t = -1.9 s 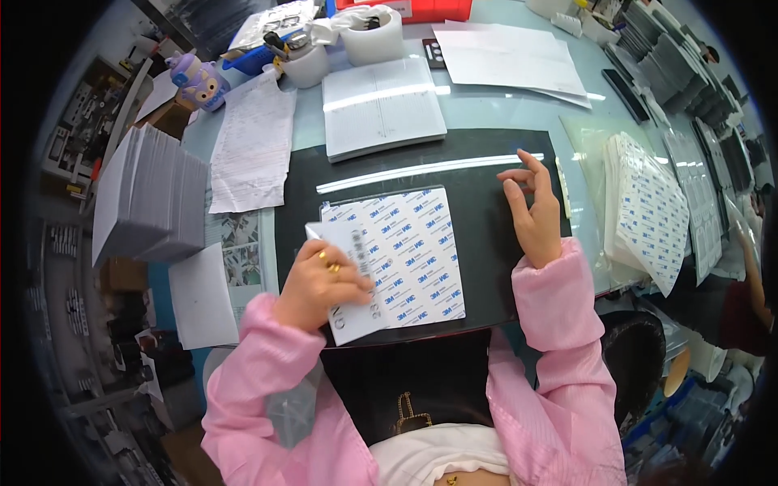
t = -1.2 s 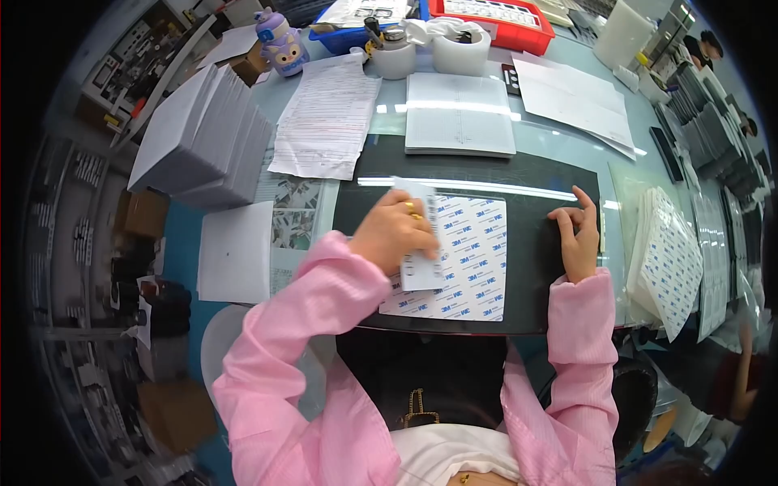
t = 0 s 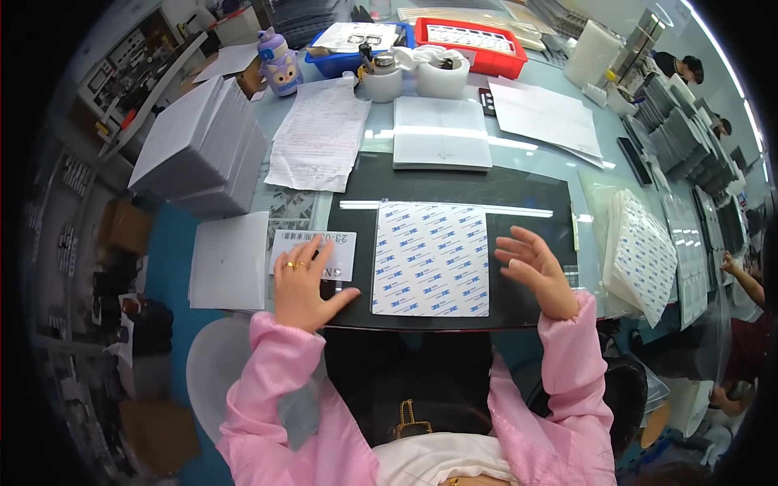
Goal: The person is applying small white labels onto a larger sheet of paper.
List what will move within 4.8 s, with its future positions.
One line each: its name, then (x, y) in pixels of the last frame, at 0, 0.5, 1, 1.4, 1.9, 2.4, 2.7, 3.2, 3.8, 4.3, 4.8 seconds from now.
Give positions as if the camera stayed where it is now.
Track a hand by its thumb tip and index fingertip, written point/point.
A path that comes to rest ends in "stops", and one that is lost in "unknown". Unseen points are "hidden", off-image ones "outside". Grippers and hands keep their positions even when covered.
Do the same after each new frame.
square panel with 3M backing: (432, 259) (441, 262) (388, 209) (464, 133) (457, 132) stops
square white panel with printed axes: (175, 130) (175, 130) (175, 130) (175, 130) (175, 130) (175, 130) (175, 130) (179, 123) (181, 121) (182, 133) (436, 242)
left hand: (351, 291)/(336, 249) (412, 323)/(392, 270) (424, 291)/(400, 250) (462, 317)/(456, 277) (461, 311)/(457, 270) (335, 253)/(320, 217) (206, 144)/(184, 131) (191, 140)/(184, 143) (189, 145)/(188, 144) (204, 167)/(202, 141) (451, 302)/(473, 283)
right hand: (513, 261)/(515, 229) (495, 273)/(476, 256) (441, 227)/(437, 208) (498, 148)/(508, 137) (505, 191)/(504, 186) (508, 208)/(508, 206) (506, 209)/(506, 207) (507, 208)/(506, 207) (508, 208)/(507, 207) (505, 208)/(506, 207) (504, 205)/(480, 204)

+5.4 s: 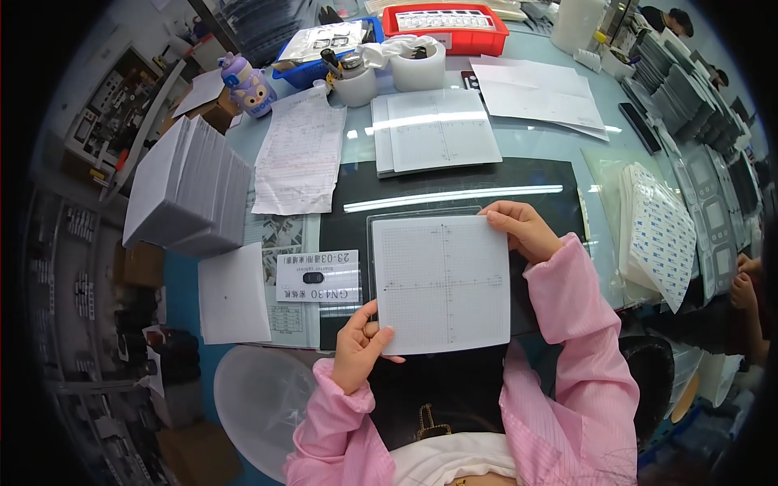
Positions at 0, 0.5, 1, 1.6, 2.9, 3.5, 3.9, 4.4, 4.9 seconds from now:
square white panel with printed axes: (442, 284) (417, 201) (436, 292) (436, 296) (433, 297) (437, 278) (444, 298) stops
left hand: (389, 330)/(384, 298) (428, 296)/(396, 255) (386, 296)/(382, 272) (386, 296)/(381, 274) (374, 293)/(380, 276) (398, 315)/(396, 287) (436, 347)/(476, 330) stops
right hand: (487, 218)/(478, 223) (474, 274)/(450, 247) (485, 210)/(468, 215) (485, 218)/(473, 222) (488, 213)/(479, 227) (508, 196)/(495, 206) (491, 212)/(488, 222) (486, 229)/(493, 231) (487, 241)/(502, 235)

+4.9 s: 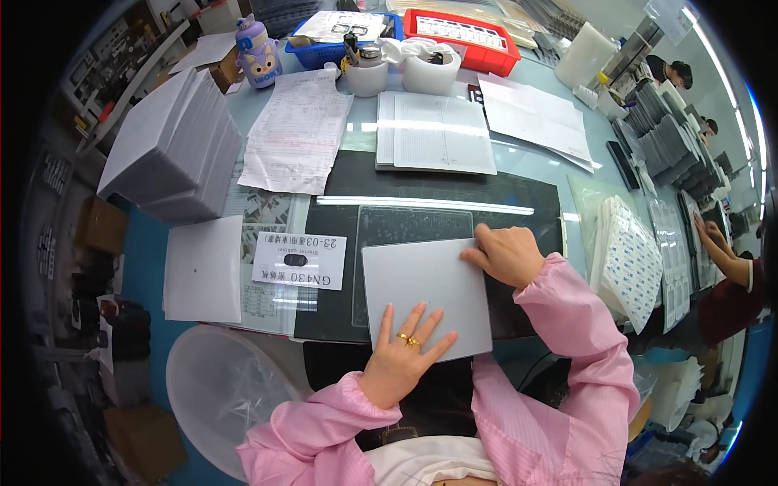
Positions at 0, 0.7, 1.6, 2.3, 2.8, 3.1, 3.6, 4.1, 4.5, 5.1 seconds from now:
square white panel with printed axes: (427, 300) (428, 293) (394, 286) outside hidden outside (447, 256) (439, 272) (531, 143) (465, 259)
clear protective film: hidden hidden hidden hidden hidden hidden (447, 256) (431, 278) (359, 401) hidden
left hand: (416, 347)/(454, 333) (426, 351)/(440, 327) (357, 355)/(354, 322) (149, 10)/outside unknown
right hand: (471, 247)/(486, 243) (409, 366)/(421, 359) (500, 215)/(451, 222) (470, 233)/(447, 243) (468, 227)/(447, 239) (474, 229)/(452, 241) (481, 202)/(468, 203) (451, 174)/(455, 197) (585, 119)/(580, 112) (531, 154)/(520, 194)

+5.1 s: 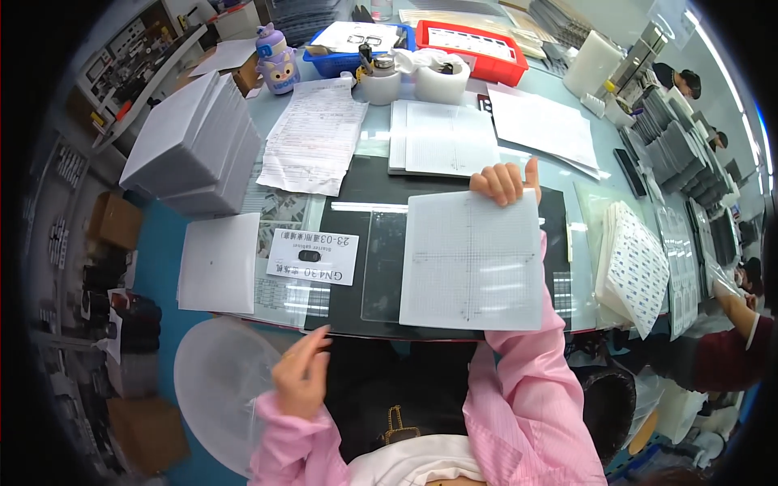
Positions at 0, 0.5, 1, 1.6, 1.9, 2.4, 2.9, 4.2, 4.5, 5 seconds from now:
square white panel with printed axes: (470, 259) (454, 265) (440, 268) (438, 272) (438, 275) (439, 272) (438, 271) (425, 264) stops
3M printed adhesive sheet: (638, 266) (638, 266) (638, 266) (638, 266) (638, 266) (638, 266) (638, 266) (623, 260) (640, 262) (439, 360)
left hand: (316, 354)/(315, 329) (396, 303)/(393, 280) (383, 303)/(381, 281) (378, 302)/(376, 281) (378, 305)/(380, 282) (378, 298)/(382, 279) (469, 337)/(487, 330) (439, 362)/(453, 326) (440, 362)/(448, 328) (448, 300)/(443, 266)
right hand: (534, 158)/(523, 196) (523, 166)/(497, 192) (492, 182)/(467, 205) (488, 195)/(472, 209) (487, 197)/(474, 213) (492, 192)/(477, 206) (467, 208)/(459, 227) (652, 250)/(671, 260) (678, 256)/(678, 264) (453, 299)/(460, 292)

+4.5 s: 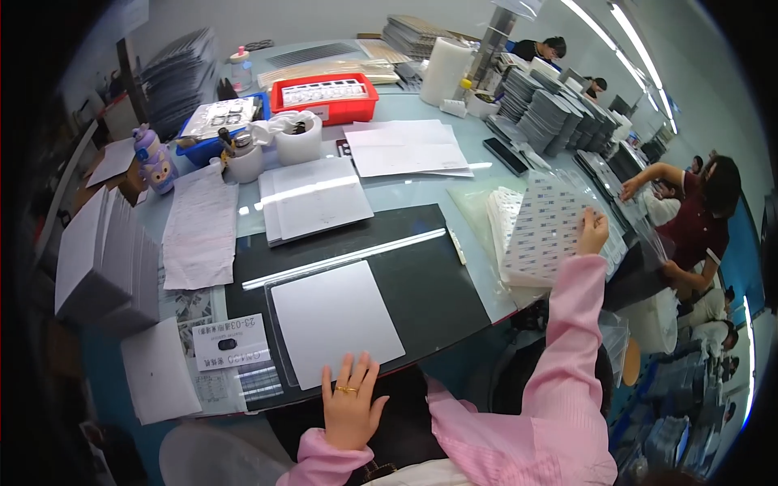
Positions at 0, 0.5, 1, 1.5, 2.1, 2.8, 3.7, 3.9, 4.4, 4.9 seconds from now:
3M printed adhesive sheet: (550, 231) (361, 405) (337, 400) (407, 209) (363, 236) (324, 306) (337, 315) stops
white release liner sheet: hidden hidden hidden (151, 374) (168, 368) (172, 363) stops
left hand: (382, 397)/(373, 365) (351, 343)/(333, 316) (344, 367)/(334, 364) (121, 409)/(125, 418) (208, 389)/(202, 396) (302, 373)/(296, 347) (316, 399)/(310, 394) (316, 399)/(310, 394) unknown
right hand: (583, 210)/(587, 216) (359, 340)/(363, 331) (369, 325)/(366, 320) (507, 182)/(497, 172) (486, 222)/(477, 211) (381, 282)/(377, 231) (380, 298)/(379, 257) stops

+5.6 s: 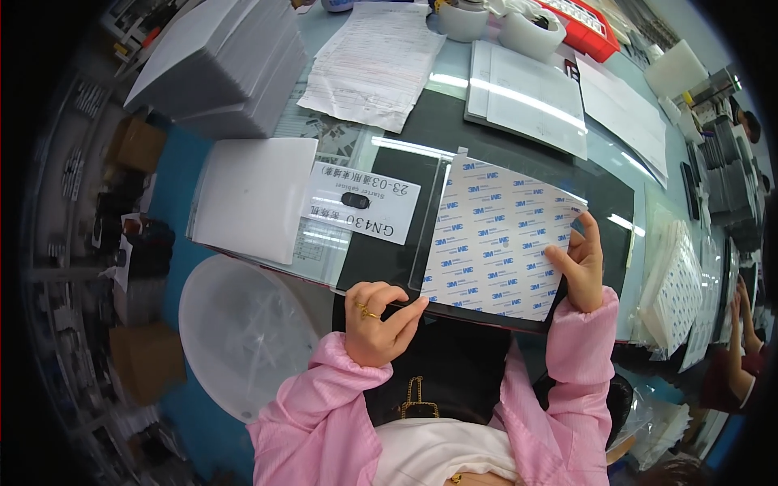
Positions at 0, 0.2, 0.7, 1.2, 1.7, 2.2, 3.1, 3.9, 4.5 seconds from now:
white GN430 printed card: (359, 202) (359, 202) (359, 202) (359, 202) (359, 202) (359, 202) (345, 302) (492, 271) (532, 213)
3M printed adhesive sheet: (498, 238) (501, 237) (500, 240) (493, 243) (489, 242) (484, 239) (503, 240) (501, 232) (508, 256)
left hand: (414, 312)/(425, 300) (414, 312)/(425, 300) (409, 310)/(423, 301) (418, 314)/(432, 303) (486, 335)/(506, 320) (497, 336)/(515, 319) (354, 312)/(363, 292) (493, 276)/(508, 263) (515, 200)/(527, 202)
right hand: (549, 249)/(569, 205) (550, 250)/(571, 206) (547, 251)/(571, 206) (542, 253)/(568, 209) (539, 253)/(565, 210) (537, 252)/(564, 209) (551, 248)/(572, 210) (568, 227)/(570, 208) (596, 213)/(617, 189)

